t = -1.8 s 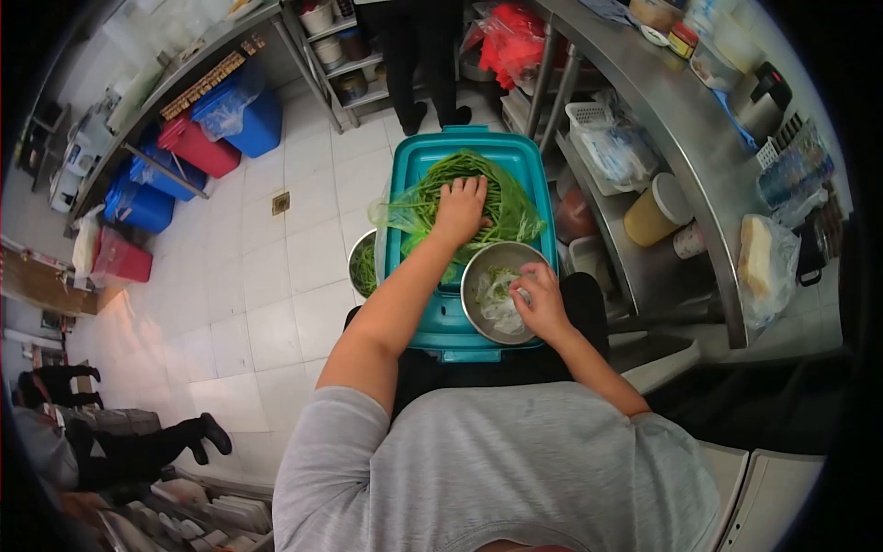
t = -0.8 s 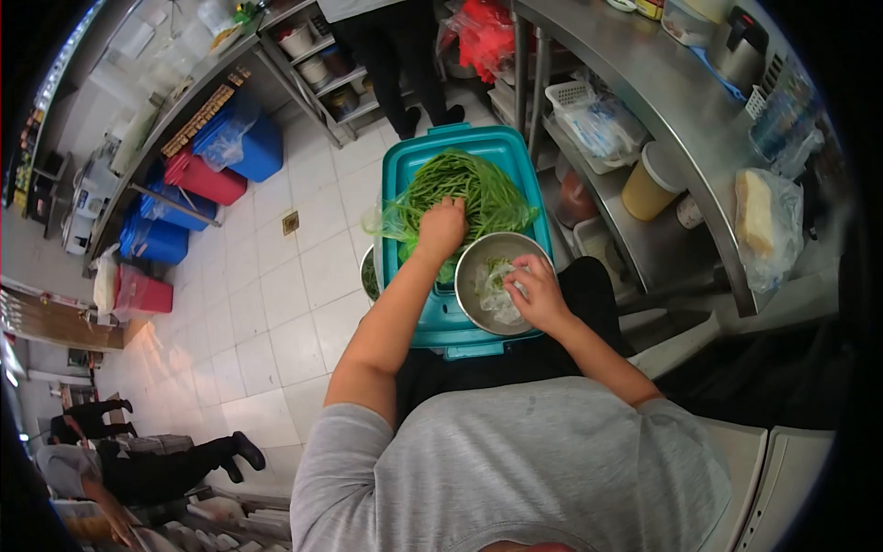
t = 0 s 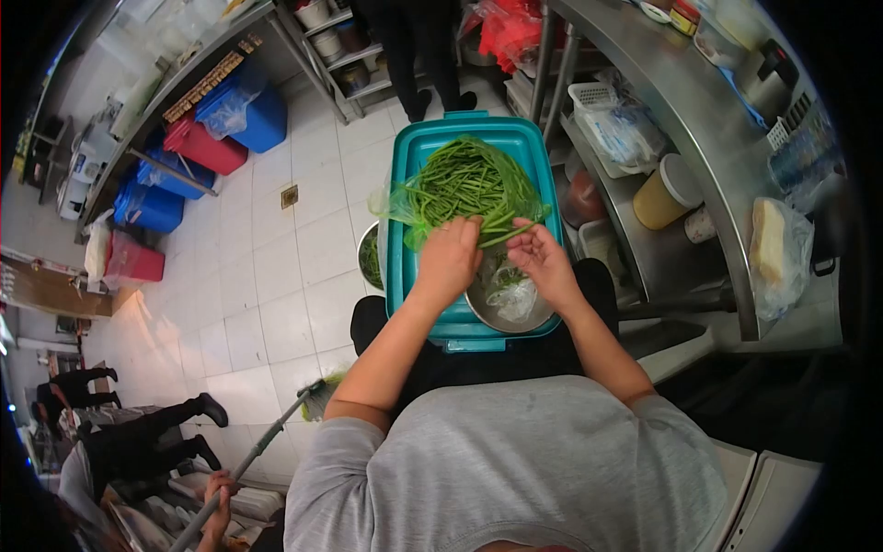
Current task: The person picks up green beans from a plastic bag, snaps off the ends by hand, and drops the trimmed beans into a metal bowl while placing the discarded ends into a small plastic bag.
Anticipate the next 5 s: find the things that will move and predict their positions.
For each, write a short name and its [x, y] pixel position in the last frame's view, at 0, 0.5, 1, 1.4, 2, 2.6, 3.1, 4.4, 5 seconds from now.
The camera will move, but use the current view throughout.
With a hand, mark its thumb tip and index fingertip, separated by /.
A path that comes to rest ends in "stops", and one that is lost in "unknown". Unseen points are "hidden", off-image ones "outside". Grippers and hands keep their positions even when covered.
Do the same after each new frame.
bunch of green beans: [476, 235] [494, 249] [505, 279] [502, 281] [467, 256] [499, 274] [474, 268] [485, 267] [482, 265]
left hand: [478, 250]/[478, 220] [491, 266]/[490, 238] [509, 275]/[518, 271] [510, 266]/[516, 265] [478, 250]/[480, 243] [510, 289]/[515, 278] [487, 274]/[493, 267] [497, 267]/[504, 267] [500, 278]/[502, 270]
right hand: [510, 253]/[513, 225] [515, 233]/[516, 214] [500, 230]/[495, 218] [501, 234]/[495, 213] [525, 348]/[540, 342] [538, 301]/[544, 295] [516, 262]/[517, 259] [513, 267]/[520, 268] [511, 258]/[508, 244]

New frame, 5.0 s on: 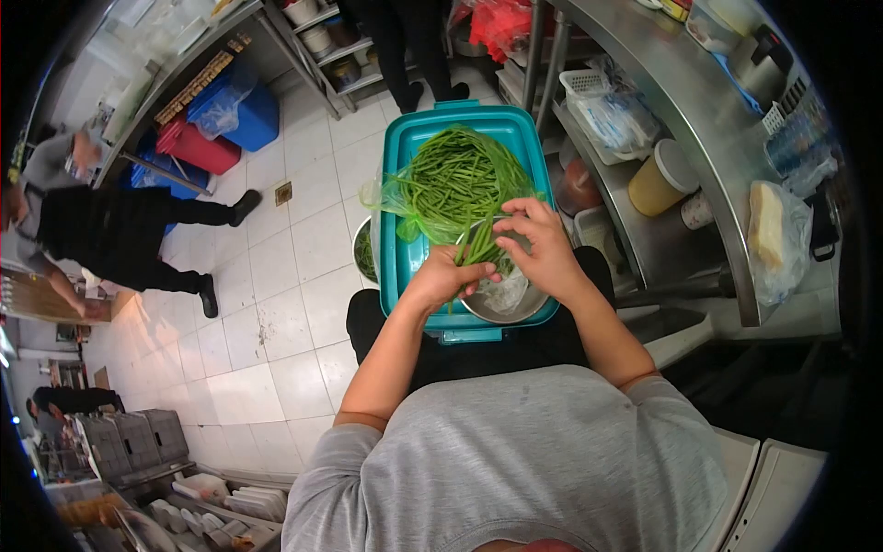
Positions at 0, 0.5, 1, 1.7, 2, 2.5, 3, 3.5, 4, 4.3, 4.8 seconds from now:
bunch of green beans: [475, 254] [476, 258] [474, 261] [464, 254] [455, 268] [411, 253] [450, 270] [459, 270] [466, 257] [467, 260] [457, 262]
left hand: [493, 267]/[495, 259] [493, 275]/[497, 271] [488, 282]/[487, 284] [479, 263]/[485, 260] [462, 284]/[467, 280] [426, 265]/[433, 262] [458, 281]/[464, 278] [457, 282]/[475, 288] [478, 277]/[477, 281] [474, 279]/[473, 283] [465, 273]/[473, 274]
right hand: [503, 246]/[500, 232] [503, 254]/[500, 247] [504, 266]/[501, 255] [494, 254]/[496, 252] [485, 280]/[487, 276] [501, 263]/[496, 247] [484, 252]/[482, 238] [489, 263]/[490, 257] [502, 232]/[499, 225] [496, 241]/[496, 233] [504, 238]/[506, 234]

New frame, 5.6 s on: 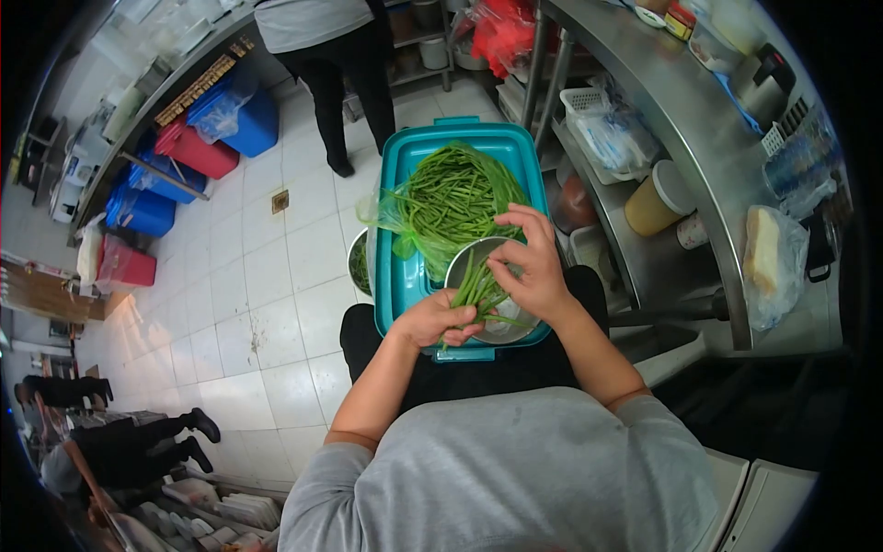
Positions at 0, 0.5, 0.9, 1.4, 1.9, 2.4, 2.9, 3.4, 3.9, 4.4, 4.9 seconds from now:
bunch of green beans: [470, 293] [468, 282] [441, 272] [448, 259] [460, 264] [458, 262] [442, 252] [454, 256] [433, 246] [445, 255] [437, 259]
left hand: [474, 308]/[492, 312] [483, 301]/[486, 294] [434, 246]/[452, 252] [461, 249]/[482, 242] [458, 246]/[476, 247] [457, 245]/[477, 243] [427, 233]/[445, 233] [439, 238]/[455, 236] [423, 231]/[439, 230] [442, 241]/[458, 241] [430, 241]/[443, 225]
right hand: [496, 262]/[500, 259] [512, 299]/[512, 299] [502, 289]/[503, 275] [474, 292]/[480, 285] [494, 275]/[495, 271] [490, 273]/[493, 270] [488, 282]/[496, 271] [484, 272]/[484, 261] [485, 274]/[490, 265] [497, 262]/[498, 260] [476, 283]/[481, 273]

